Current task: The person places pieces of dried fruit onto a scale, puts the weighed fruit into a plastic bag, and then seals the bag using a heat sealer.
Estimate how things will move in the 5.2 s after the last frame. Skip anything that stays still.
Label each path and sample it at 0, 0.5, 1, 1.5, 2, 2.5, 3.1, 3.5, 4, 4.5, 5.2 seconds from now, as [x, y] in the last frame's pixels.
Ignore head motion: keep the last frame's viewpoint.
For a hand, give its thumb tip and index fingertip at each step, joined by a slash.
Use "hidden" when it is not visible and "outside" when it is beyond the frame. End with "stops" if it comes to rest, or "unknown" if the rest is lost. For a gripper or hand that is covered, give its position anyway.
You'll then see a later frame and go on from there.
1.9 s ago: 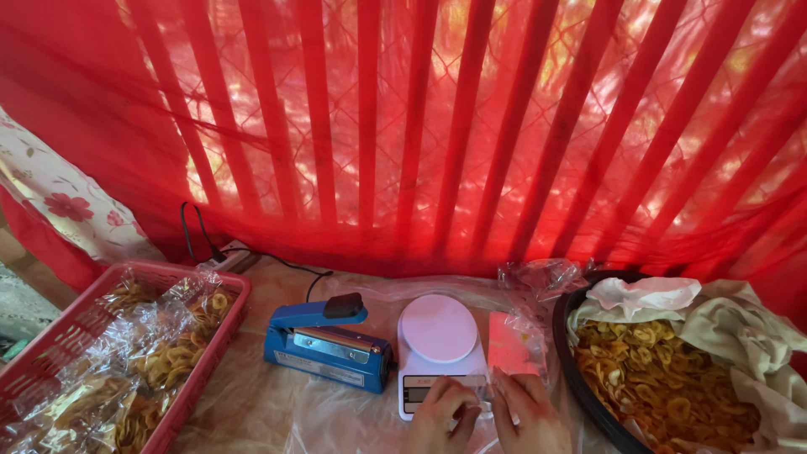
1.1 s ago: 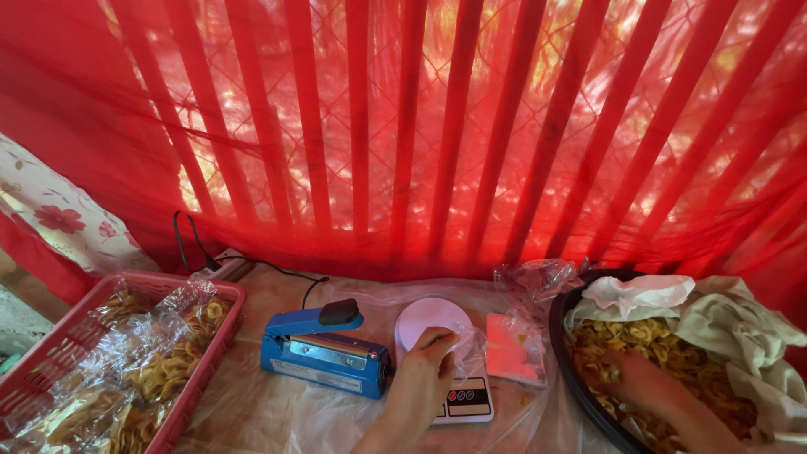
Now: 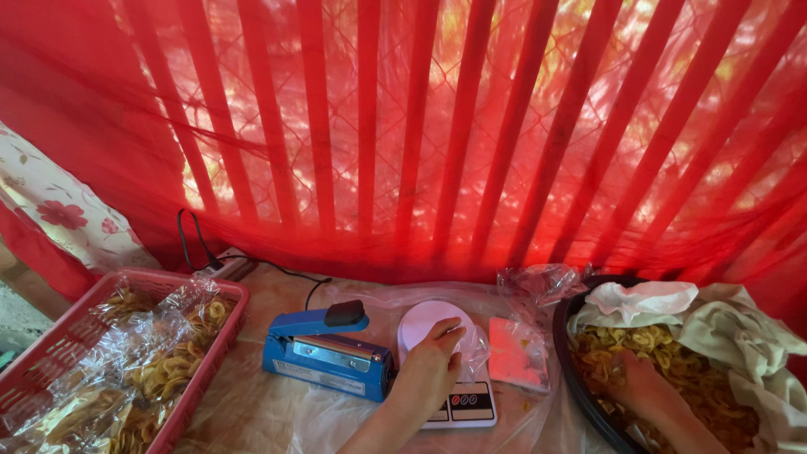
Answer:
small clear plastic bag: [473, 349] [473, 348] [474, 355] [477, 357] [500, 351] [494, 355] [489, 350] [485, 347] [461, 330] [466, 343] [440, 338]
handful of dried banana chips: hidden hidden hidden [651, 378] [529, 330] [506, 335] [488, 344] hidden hidden hidden hidden
left hand: [456, 355]/[462, 329] [457, 356]/[464, 330] [457, 362]/[465, 337] [462, 365]/[469, 337] [491, 362]/[491, 336] [491, 359]/[492, 331] [484, 359]/[489, 327] [479, 354]/[478, 319] [460, 327]/[454, 298] [464, 348]/[463, 314] [444, 345]/[442, 316]
right hand: [598, 386]/[615, 357] [601, 384]/[615, 363] [615, 400]/[612, 375] [640, 376]/[643, 373] [544, 323]/[534, 313] [512, 336]/[511, 325] [490, 347]/[498, 334] [477, 331]/[484, 313] [511, 371]/[500, 357] [503, 358]/[510, 356] [648, 380]/[659, 379]

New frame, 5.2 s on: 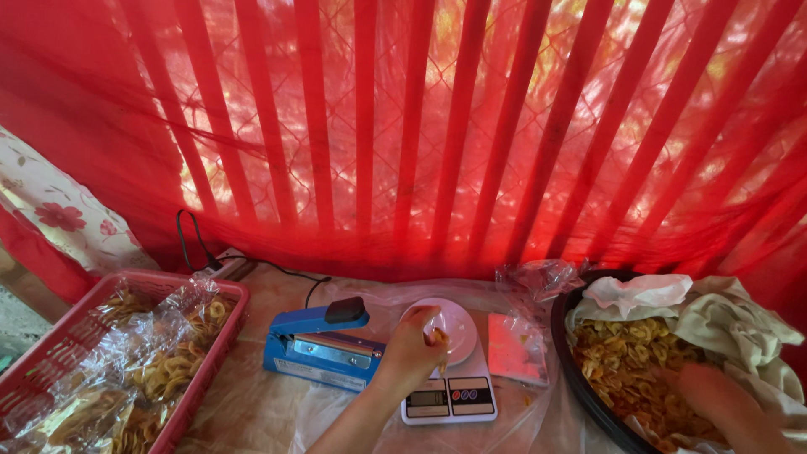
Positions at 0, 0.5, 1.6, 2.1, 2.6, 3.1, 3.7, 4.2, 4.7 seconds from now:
small clear plastic bag: [440, 338] [446, 345] [446, 345] [445, 346] [445, 349] [446, 347] [461, 351] [461, 350] [467, 348]
handful of dried banana chips: hidden hidden hidden hidden hidden [660, 399] [501, 331] [463, 338] hidden
left hand: [444, 345]/[441, 317] [449, 349]/[444, 318] [449, 350]/[441, 315] [450, 350]/[445, 321] [448, 354]/[448, 323] [449, 353]/[449, 321] [464, 353]/[462, 323] [465, 352]/[462, 319] [472, 351]/[461, 315]
right hand: [644, 377]/[656, 376] [631, 410]/[639, 401] [659, 376]/[659, 361] [651, 408]/[640, 376] [651, 408]/[644, 391] [661, 385]/[659, 376] [507, 321]/[505, 308] [463, 327]/[463, 316] [515, 332]/[505, 320]

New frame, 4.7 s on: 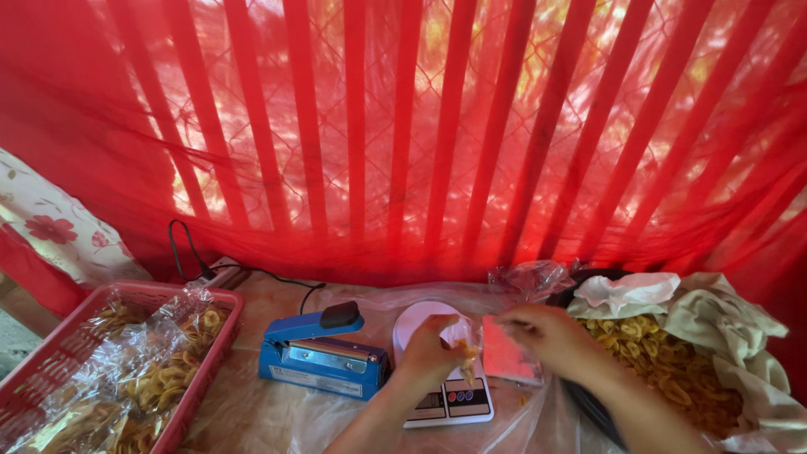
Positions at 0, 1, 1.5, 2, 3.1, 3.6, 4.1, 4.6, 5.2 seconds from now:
handful of dried banana chips: hidden hidden hidden hidden [645, 371] [464, 332] hidden hidden hidden
left hand: [468, 351]/[456, 315] [464, 349]/[452, 317] [459, 351]/[452, 320] [458, 352]/[451, 321] [466, 358]/[459, 325] [475, 354]/[464, 328] [454, 347]/[444, 315] [452, 346]/[440, 314] [464, 356]/[454, 320]
right hand: [510, 331]/[500, 319] [620, 388]/[616, 371] [637, 370]/[623, 356] [647, 353]/[638, 351] [637, 357]/[630, 348] [472, 328]/[466, 314] [617, 332]/[622, 336] [648, 393]/[638, 382] [551, 324]/[540, 321]

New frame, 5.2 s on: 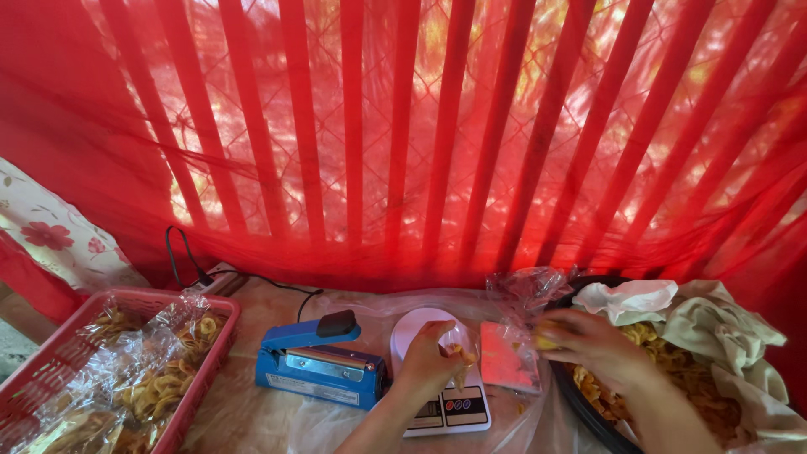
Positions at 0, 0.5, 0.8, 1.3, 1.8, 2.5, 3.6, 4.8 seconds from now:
small clear plastic bag: [459, 353] [458, 350] [451, 335] [442, 332] [444, 334] [434, 341] [450, 336] [480, 343]
handful of dried banana chips: [546, 337] [458, 340] hidden hidden hidden hidden hidden hidden
left hand: [463, 360]/[453, 324] [462, 356]/[465, 321] [443, 331]/[450, 323] [424, 310]/[439, 302] [432, 352]/[449, 345] [423, 400]/[441, 387] [432, 348]/[433, 335] [457, 331]/[456, 314]
right hand: [550, 329]/[540, 325] [468, 340]/[461, 334] [480, 334]/[479, 334] [476, 334]/[461, 314] [466, 386]/[452, 362] [498, 387]/[488, 363] [473, 349]/[467, 336] [496, 328]/[492, 312]

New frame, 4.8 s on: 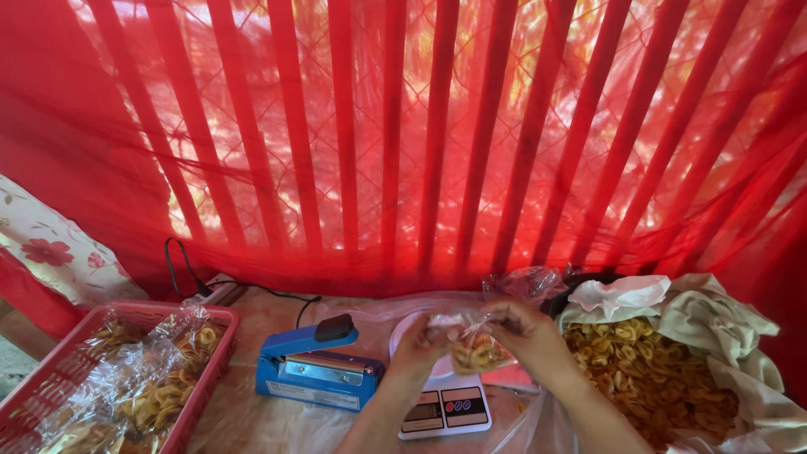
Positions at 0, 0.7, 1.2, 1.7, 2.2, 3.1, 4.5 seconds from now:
small clear plastic bag: [473, 343] [453, 346] [462, 353] [467, 345] [463, 350] [457, 354] [442, 350]
left hand: [450, 333]/[448, 316] [438, 313]/[444, 312] [444, 330]/[445, 333] [444, 343]/[444, 328] [445, 359]/[452, 345] [437, 334]/[447, 338] [419, 330]/[420, 332]
right hand: [488, 328]/[483, 313] [466, 341]/[462, 327] [490, 337]/[475, 332] [498, 327]/[488, 324] [490, 333]/[482, 335] [490, 333]/[472, 329] [477, 363]/[475, 356]

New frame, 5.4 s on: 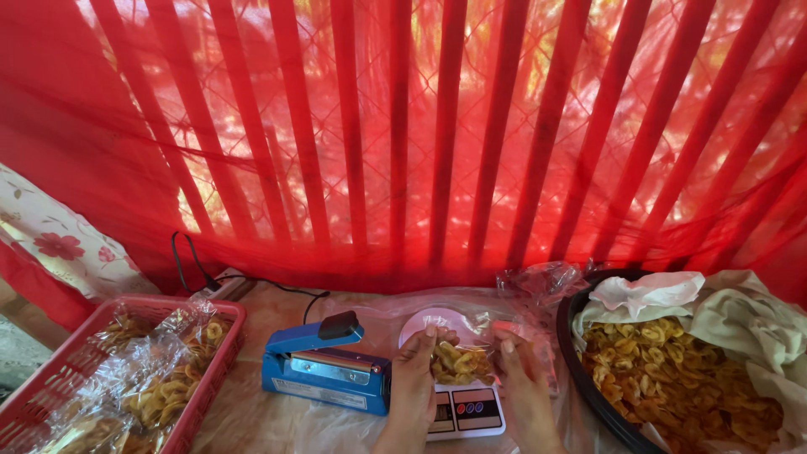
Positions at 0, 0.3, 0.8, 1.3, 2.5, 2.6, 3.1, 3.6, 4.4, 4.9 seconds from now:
small clear plastic bag: [462, 357] [456, 357] [425, 324] [318, 363] [312, 366] [312, 365] [316, 365] [319, 357] stops
left hand: [430, 329]/[445, 333] [429, 330]/[446, 337] [374, 375]/[378, 359] [304, 396]/[306, 379] [318, 372]/[300, 360] [321, 373]/[301, 360] [324, 375]/[302, 363] [324, 375]/[299, 363] [327, 378]/[299, 361] [316, 371]/[298, 372]
right hand: [509, 351]/[498, 340] [486, 332]/[475, 331] [422, 301]/[413, 300] [340, 387]/[319, 372] [357, 386]/[329, 370] [357, 387]/[330, 370] [366, 327]/[356, 296] [359, 367]/[346, 346] [364, 368]/[351, 350] [363, 368]/[352, 352]

